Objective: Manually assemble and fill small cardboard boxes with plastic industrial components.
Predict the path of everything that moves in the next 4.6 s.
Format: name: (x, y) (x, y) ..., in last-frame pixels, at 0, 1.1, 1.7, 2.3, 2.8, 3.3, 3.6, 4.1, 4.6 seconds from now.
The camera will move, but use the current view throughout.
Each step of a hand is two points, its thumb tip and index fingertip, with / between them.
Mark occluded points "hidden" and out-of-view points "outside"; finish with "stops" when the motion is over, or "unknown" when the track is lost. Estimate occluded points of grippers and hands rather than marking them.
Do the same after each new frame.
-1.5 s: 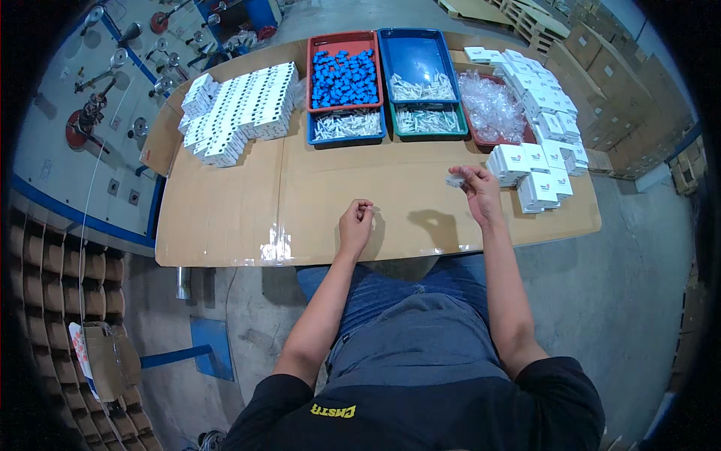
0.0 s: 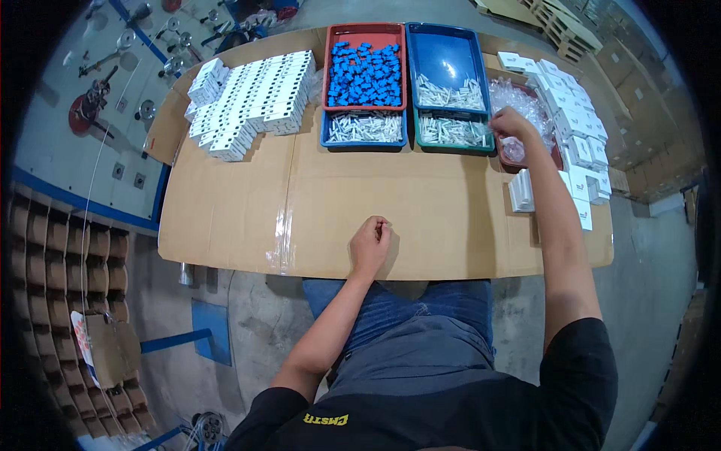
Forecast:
small clear plastic bag: hidden hidden (512, 155) (512, 155) (512, 155) (505, 152) (548, 98) hidden hidden
right hand: (489, 120)/(489, 126) (515, 150)/(515, 151) (514, 128)/(513, 130) (539, 162)/(542, 165) (531, 145)/(531, 146) (516, 149)/(516, 148) (543, 102)/(545, 98) (510, 243)/(506, 237) (582, 223)/(584, 220)

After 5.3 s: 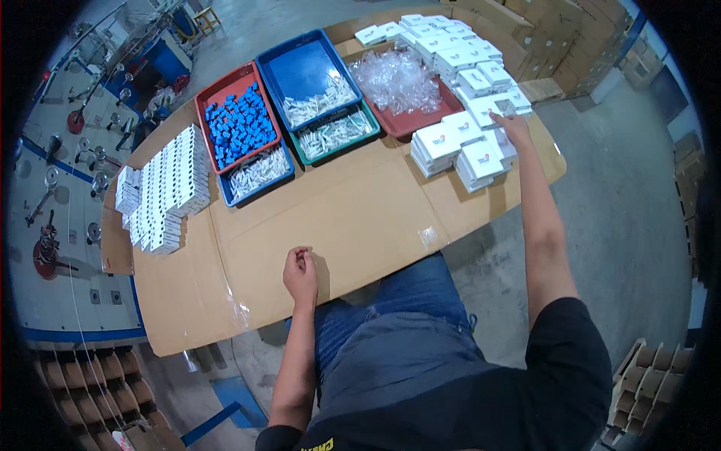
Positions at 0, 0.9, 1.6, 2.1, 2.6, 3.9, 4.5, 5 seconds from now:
bundle of flat white cartons: (501, 140) (352, 174) (300, 233) (295, 244) (291, 250) (292, 260) (289, 258) (287, 253)
right hand: (491, 115)/(503, 125) (424, 169)/(425, 145) (328, 248)/(319, 205) (330, 261)/(315, 210) (340, 270)/(320, 206) (343, 268)/(325, 211) (339, 262)/(320, 214) (323, 253)/(312, 210)

